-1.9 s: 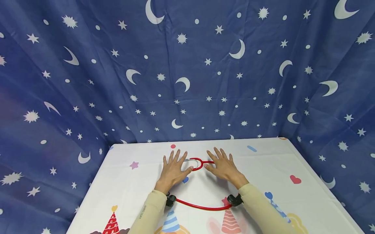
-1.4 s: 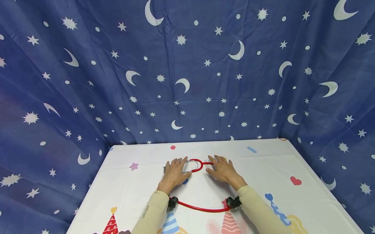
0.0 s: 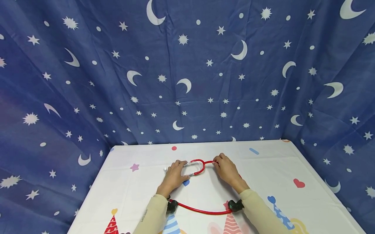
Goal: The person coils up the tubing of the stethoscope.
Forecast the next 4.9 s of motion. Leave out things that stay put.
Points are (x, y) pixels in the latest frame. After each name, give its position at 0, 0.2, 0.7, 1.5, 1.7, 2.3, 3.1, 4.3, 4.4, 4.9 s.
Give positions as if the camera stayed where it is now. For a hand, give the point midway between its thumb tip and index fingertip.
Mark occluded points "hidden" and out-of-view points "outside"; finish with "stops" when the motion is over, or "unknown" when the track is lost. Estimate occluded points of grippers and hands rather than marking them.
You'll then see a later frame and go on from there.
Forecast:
red stethoscope: (204, 164) (205, 164) (206, 160) (204, 160) (201, 160) (201, 163) (208, 169) (217, 183) (217, 182) (212, 175)
left hand: (188, 169) (186, 169) (186, 166) (184, 169) (181, 169) (179, 171) (184, 174) (198, 186) (198, 185) (195, 178)
right hand: (213, 163) (213, 162) (215, 160) (221, 162) (224, 164) (232, 166) (237, 154) (205, 160) (204, 161) (203, 168)

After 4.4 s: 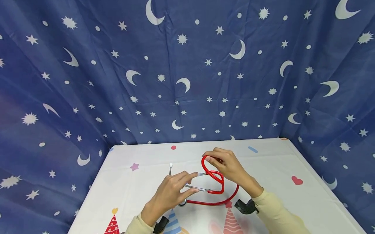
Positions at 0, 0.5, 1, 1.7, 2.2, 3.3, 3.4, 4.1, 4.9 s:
red stethoscope: (217, 179) (211, 173) (198, 158) (191, 153) (187, 151) (207, 171) (211, 175) (215, 184) (200, 166)
left hand: (198, 183) (196, 176) (186, 165) (179, 160) (175, 157) (193, 173) (196, 178) (201, 186) (189, 171)
right hand: (204, 159) (203, 166) (201, 174) (203, 181) (208, 180) (214, 162) (213, 161) (208, 163) (207, 170)

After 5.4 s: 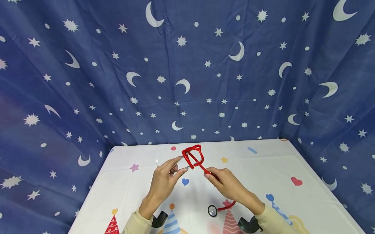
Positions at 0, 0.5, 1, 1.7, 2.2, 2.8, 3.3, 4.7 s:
red stethoscope: (193, 157) (192, 154) (191, 151) (188, 152) (199, 166) (209, 179) (212, 181) (196, 159)
left hand: (184, 164) (183, 160) (183, 159) (181, 159) (189, 169) (198, 181) (200, 184) (187, 165)
right hand: (204, 177) (204, 181) (206, 185) (207, 191) (210, 179) (207, 162) (207, 165) (202, 175)

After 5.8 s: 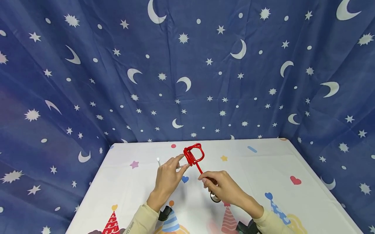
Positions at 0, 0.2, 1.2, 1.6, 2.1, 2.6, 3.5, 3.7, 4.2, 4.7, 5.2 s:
red stethoscope: (193, 155) (196, 157) (202, 159) (201, 158) (203, 159) (205, 160) (206, 163) (205, 163) (203, 164) (201, 168) (200, 172)
left hand: (186, 161) (188, 162) (195, 165) (194, 163) (196, 163) (198, 165) (199, 169) (198, 168) (196, 168) (193, 172) (192, 176)
right hand: (199, 180) (200, 179) (205, 176) (206, 173) (207, 169) (207, 164) (215, 161) (213, 160) (211, 163) (209, 167) (208, 171)

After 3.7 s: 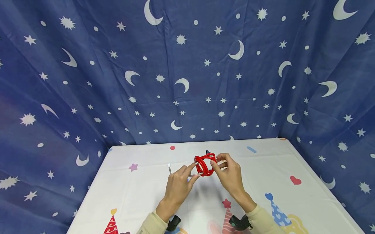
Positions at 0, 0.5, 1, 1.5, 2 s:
red stethoscope: (204, 164) (202, 166) (201, 170) (200, 174) (200, 177)
left hand: (197, 170) (195, 170) (192, 174) (191, 178) (191, 181)
right hand: (213, 161) (211, 165) (209, 169) (208, 173) (208, 176)

